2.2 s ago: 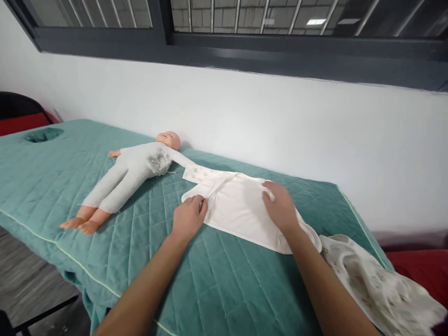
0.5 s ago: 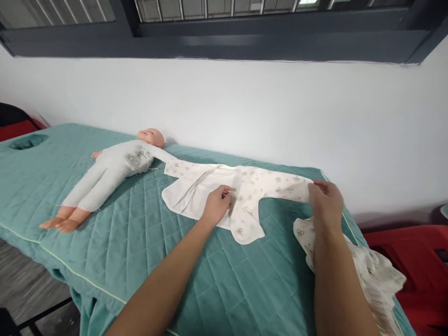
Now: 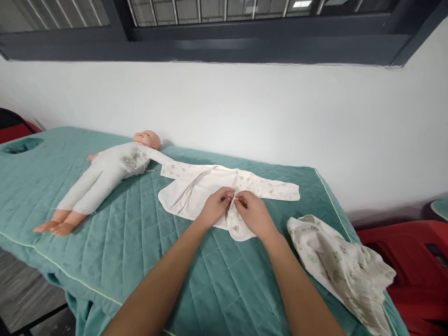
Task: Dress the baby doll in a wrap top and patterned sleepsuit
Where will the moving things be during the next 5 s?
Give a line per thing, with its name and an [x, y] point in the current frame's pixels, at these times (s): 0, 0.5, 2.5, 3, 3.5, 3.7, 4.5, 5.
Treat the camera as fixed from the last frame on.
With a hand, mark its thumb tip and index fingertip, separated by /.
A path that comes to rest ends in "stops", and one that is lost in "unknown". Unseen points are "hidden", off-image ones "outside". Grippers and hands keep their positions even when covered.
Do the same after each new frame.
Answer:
baby doll with white cloth body: [116, 165] [116, 165] [94, 144] [199, 170] [233, 188] [230, 188] [246, 196] [244, 200]
white long-sleeved baby wrap top: [216, 189] [215, 191] [167, 186] [167, 186] [167, 186] [167, 186] [199, 195] [198, 196]
left hand: [229, 198]/[234, 193] [233, 194]/[233, 187] [70, 141]/[89, 148] [172, 167]/[182, 164] [207, 181]/[210, 181] [197, 178]/[200, 173] [183, 172]/[187, 174] [183, 172]/[185, 173]
right hand: [237, 200]/[237, 200] [246, 199]/[244, 197] unknown

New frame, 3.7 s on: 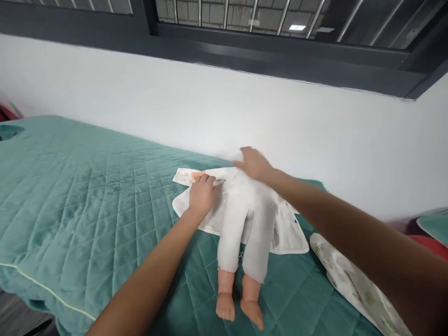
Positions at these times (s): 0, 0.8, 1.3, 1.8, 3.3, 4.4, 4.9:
baby doll with white cloth body: [249, 200] [266, 210] [262, 213] [261, 213] [254, 204] [244, 204] [245, 204]
white long-sleeved baby wrap top: [216, 207] [224, 209] [223, 210] [223, 210] [216, 207] [219, 183] [224, 186]
left hand: [215, 187]/[216, 183] [200, 181]/[202, 182] [200, 181]/[201, 181] [209, 184]/[210, 185] [210, 183]/[205, 185] [241, 178]/[240, 178] [229, 218]/[242, 204]
right hand: [234, 163]/[240, 155] [224, 184]/[227, 180] [225, 186]/[230, 183] [224, 187]/[228, 184] [277, 192]/[277, 189] [258, 197]/[258, 184] [258, 196]/[259, 184]

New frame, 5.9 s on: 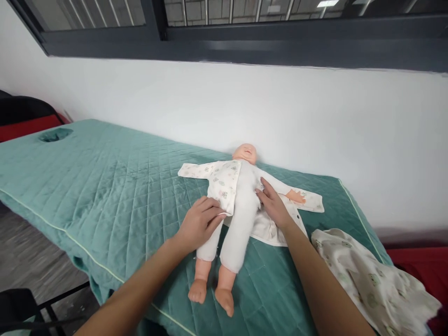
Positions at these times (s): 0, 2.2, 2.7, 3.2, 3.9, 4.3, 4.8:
white long-sleeved baby wrap top: [227, 185] hidden [286, 205] [271, 200] [259, 187] [253, 183] [242, 186]
left hand: [223, 216]/[226, 219] [289, 196]/[289, 196] [285, 195]/[284, 194] unknown

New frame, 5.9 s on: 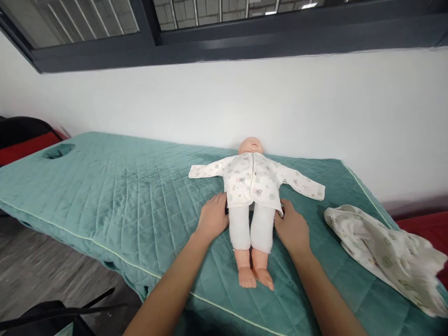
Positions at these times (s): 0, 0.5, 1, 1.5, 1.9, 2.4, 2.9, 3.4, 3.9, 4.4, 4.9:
white long-sleeved baby wrap top: [253, 180] [250, 183] [251, 182] [250, 177] [275, 185] [280, 194] stops
patterned baby sleepsuit pants: [384, 254] [384, 254] [384, 254] [384, 254] [384, 254] [384, 254] [378, 246] [370, 271] [270, 249] [241, 212] [241, 240]
left hand: [227, 207]/[230, 200] [217, 206]/[219, 199] [218, 206]/[221, 200] [228, 192]/[230, 191] [202, 186]/[205, 190] [197, 195]/[190, 192] [201, 195]/[198, 190] [243, 202]/[251, 196] unknown
right hand: [275, 209]/[277, 204] [279, 215]/[279, 206] [283, 216]/[282, 198] [268, 199]/[268, 199] [307, 203]/[306, 209] [368, 247]/[370, 238] [380, 271]/[408, 294] [422, 264]/[376, 243] unknown

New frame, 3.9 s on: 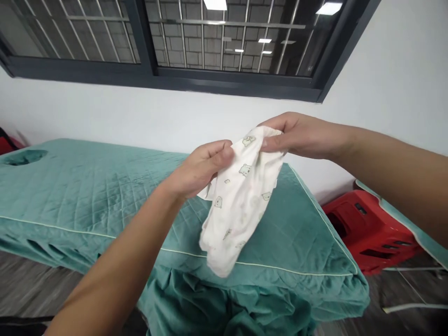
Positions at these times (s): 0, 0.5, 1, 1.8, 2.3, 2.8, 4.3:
patterned baby sleepsuit pants: [239, 198] [218, 169] [219, 189] [227, 214] [225, 217] [227, 206] [227, 249]
left hand: [238, 146]/[234, 164] [234, 122]/[221, 135] [242, 133]/[236, 148] [248, 188]/[252, 187] [238, 195]/[241, 196] [226, 176]/[234, 177] [241, 229]/[237, 228]
right hand: [261, 146]/[246, 149] [267, 120]/[255, 122] [228, 156]/[229, 163] [244, 156]/[240, 171] [234, 185]/[230, 190] unknown

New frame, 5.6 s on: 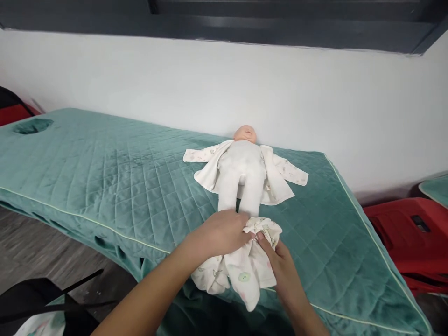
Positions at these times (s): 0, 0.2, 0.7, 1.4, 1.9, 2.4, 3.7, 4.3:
patterned baby sleepsuit pants: [242, 263] [244, 261] [241, 223] [229, 212] [230, 208] [229, 209] [233, 207] [229, 206]
left hand: [255, 233]/[248, 234] [265, 229]/[260, 230] [272, 187]/[254, 193] [233, 175]/[229, 175] [235, 191]/[238, 178] [226, 178]/[229, 176] [234, 185]/[237, 180] [224, 174]/[230, 177]
right hand: [259, 233]/[253, 226] [270, 233]/[261, 226] [271, 201]/[269, 190] [244, 188]/[246, 182] [237, 168]/[245, 176] [231, 194]/[228, 188] [234, 173]/[229, 172] [229, 188]/[222, 184]

